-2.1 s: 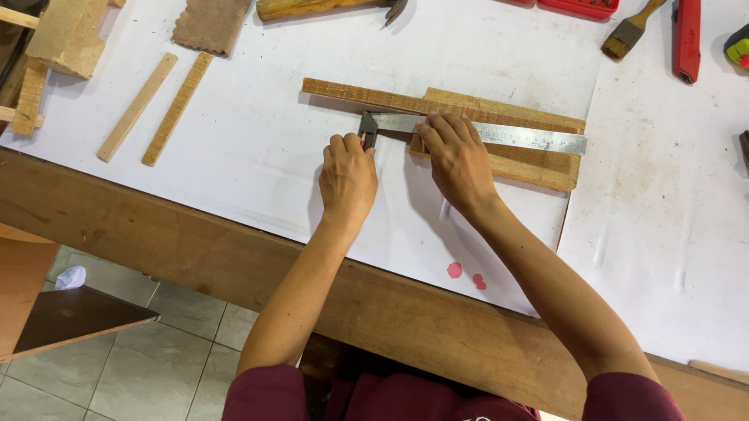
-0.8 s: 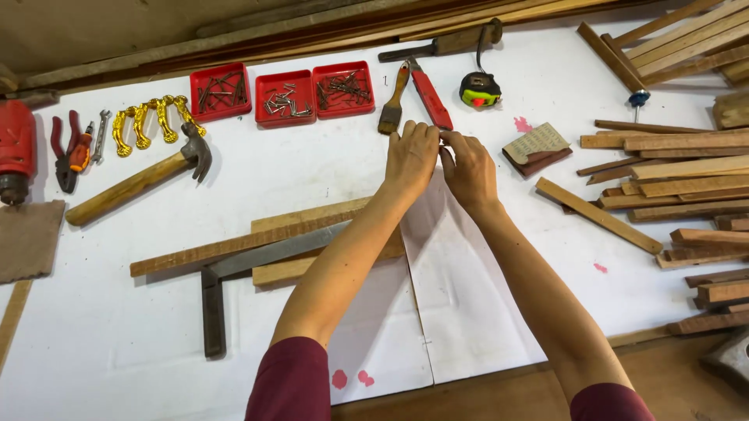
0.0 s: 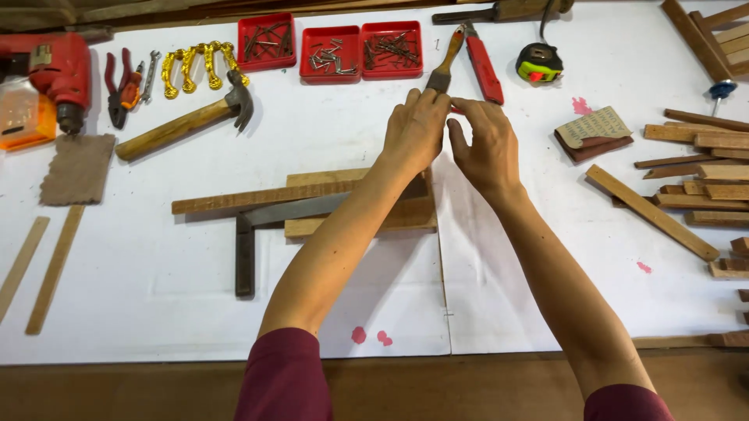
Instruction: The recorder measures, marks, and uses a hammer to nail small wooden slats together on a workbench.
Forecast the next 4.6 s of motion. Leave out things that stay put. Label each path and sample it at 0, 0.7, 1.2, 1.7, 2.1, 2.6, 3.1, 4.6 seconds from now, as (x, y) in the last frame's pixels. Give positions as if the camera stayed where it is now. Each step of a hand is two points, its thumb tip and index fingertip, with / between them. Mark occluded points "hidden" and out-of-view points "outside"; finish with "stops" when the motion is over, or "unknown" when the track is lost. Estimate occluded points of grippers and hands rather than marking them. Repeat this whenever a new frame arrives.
metal try square: (298, 209) (320, 202) (315, 202) (311, 193) (322, 185) (405, 177) (523, 175) (582, 97)
left hand: (434, 124)/(442, 111) (249, 232)/(234, 212) (244, 246)/(231, 227) (251, 244)/(230, 216) (265, 234)/(249, 199) (329, 214)/(323, 174) (435, 197)/(437, 155) (516, 131)/(509, 100)
right hand: (453, 122)/(454, 100) (262, 229)/(246, 207) (264, 224)/(255, 211) (262, 217)/(252, 210) (283, 208)/(254, 198) (358, 189)/(336, 177) (474, 181)/(452, 158) (531, 113)/(520, 96)

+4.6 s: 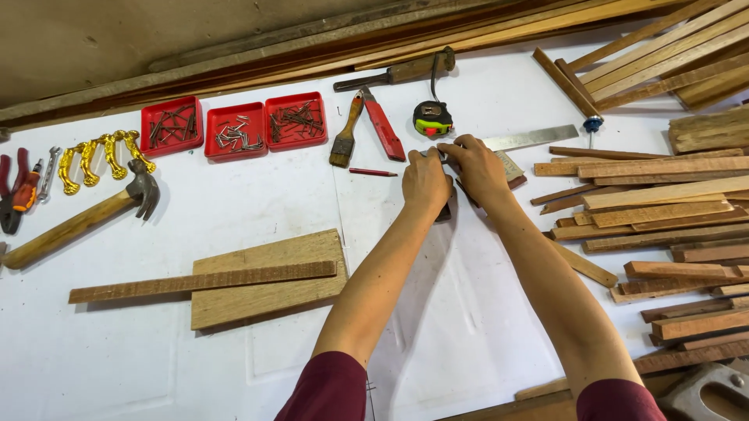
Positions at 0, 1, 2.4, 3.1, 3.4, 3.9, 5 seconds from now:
metal try square: (491, 144) (467, 168) stops
short brown wooden slat: outside outside outside outside outside outside (209, 326)
left hand: (444, 178)/(432, 151) (290, 249)/(290, 227) (133, 351)/(124, 334) outside outside outside (228, 344)/(202, 309)
right hand: (453, 161)/(441, 147) (307, 246)/(286, 230) (136, 351)/(107, 339) outside outside outside (233, 329)/(224, 298)

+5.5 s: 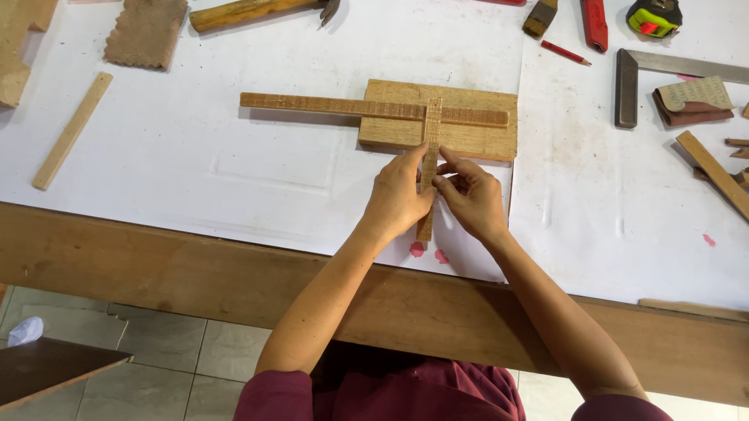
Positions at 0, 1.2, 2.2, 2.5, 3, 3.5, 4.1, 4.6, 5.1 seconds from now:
left hand: (433, 191)/(423, 145) (427, 194)/(416, 149) (435, 139)/(425, 117) (426, 137)/(423, 112) stops
right hand: (438, 180)/(443, 147) (441, 170)/(444, 137) (450, 119)/(447, 100) (446, 116)/(445, 101) (445, 114)/(444, 100) (445, 115)/(443, 100) (448, 114)/(447, 97) (438, 114)/(437, 97) (439, 117)/(435, 98)

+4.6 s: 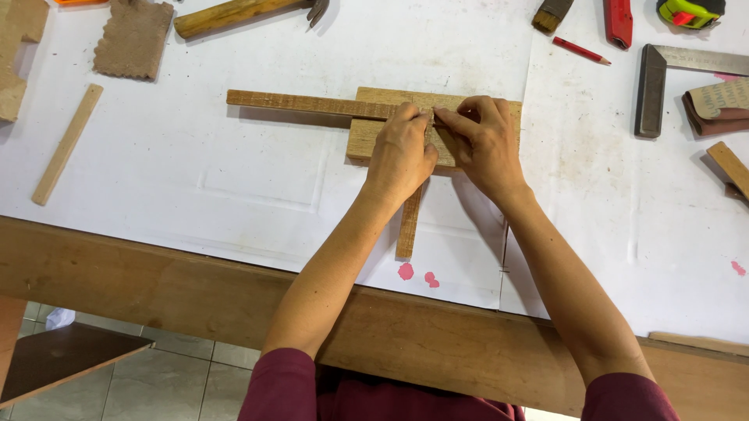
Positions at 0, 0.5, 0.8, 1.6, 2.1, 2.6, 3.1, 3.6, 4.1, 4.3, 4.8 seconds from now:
short brown wooden slat: (415, 189) (417, 189) (417, 189) (418, 191) (418, 191) (417, 191) (417, 191) (416, 190) (427, 165) stops
left hand: (430, 146)/(423, 116) (429, 147)/(424, 118) (430, 149)/(424, 121) (431, 149)/(425, 120) (434, 149)/(425, 119) (434, 149)/(426, 117) (433, 149)/(424, 118) (434, 150)/(424, 116) (426, 132)/(421, 102) (433, 122)/(442, 97) (503, 141)/(524, 106)
right hand: (440, 127)/(437, 110) (441, 130)/(436, 110) (441, 132)/(436, 111) (443, 133)/(438, 114) (447, 133)/(442, 113) (446, 134)/(442, 114) (449, 133)/(446, 112) (444, 137)/(440, 117) (511, 110)/(491, 84) (522, 106)/(507, 79) (535, 148)/(539, 108)

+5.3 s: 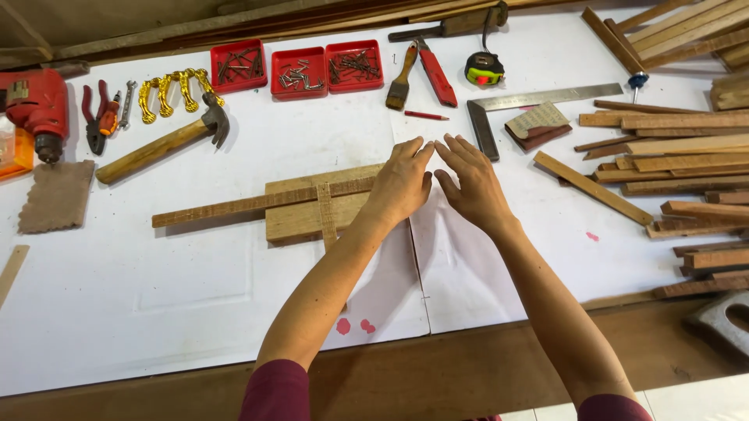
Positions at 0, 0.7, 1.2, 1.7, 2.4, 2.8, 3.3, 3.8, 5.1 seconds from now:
claw hammer with wooden handle: (170, 144) (170, 144) (170, 144) (170, 144) (170, 144) (170, 144) (170, 144) (170, 144) (169, 183)
small metal nail: hidden hidden hidden (366, 48) (392, 99) (393, 154) (324, 184) (210, 213) (193, 152)
left hand: (426, 176)/(430, 143) (358, 58)/(361, 52) (358, 61)/(356, 54) (365, 53)/(361, 55) (393, 101)/(389, 103) (394, 157)/(389, 157) (324, 189)/(321, 187) (212, 219)/(208, 218) (184, 171)/(185, 147)
right hand: (438, 176)/(436, 141) (384, 63)/(366, 40) (381, 65)/(364, 53) (376, 59)/(369, 46) (396, 98)/(393, 97) (399, 153)/(397, 152) (328, 181)/(327, 179) (212, 211)/(215, 209) (194, 147)/(194, 146)

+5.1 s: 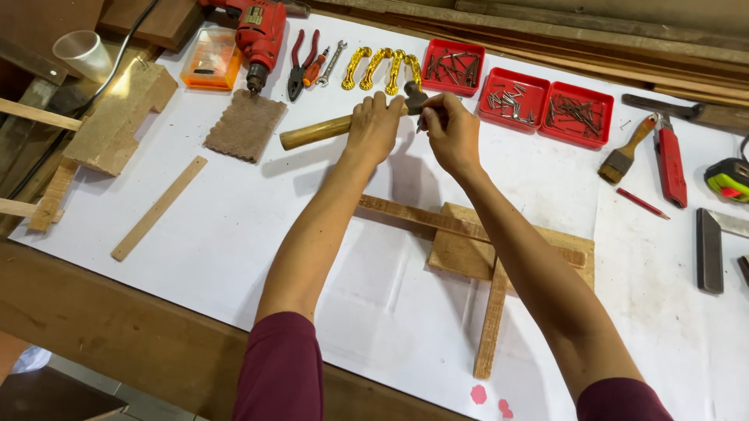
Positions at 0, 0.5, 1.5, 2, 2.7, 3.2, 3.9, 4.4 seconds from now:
short brown wooden slat: (495, 306) (495, 306) (495, 306) (510, 322) stops
claw hammer with wooden handle: (351, 124) (442, 162) (487, 223) (485, 230) (489, 239) stops
small metal nail: (423, 112) (528, 190) (537, 257) (581, 247) (535, 253) (524, 256) stops
left hand: (387, 123)/(398, 99) (471, 181)/(454, 162) (509, 254)/(498, 225) (510, 264)/(497, 238) (507, 266)/(498, 248) (505, 264)/(497, 247) (509, 264)/(500, 247) (512, 263)/(501, 245)
right hand: (427, 108)/(427, 107) (534, 187)/(533, 183) (543, 259)/(544, 258) (589, 240)/(588, 240) (544, 253)/(542, 251) (533, 258)/(533, 253) stops

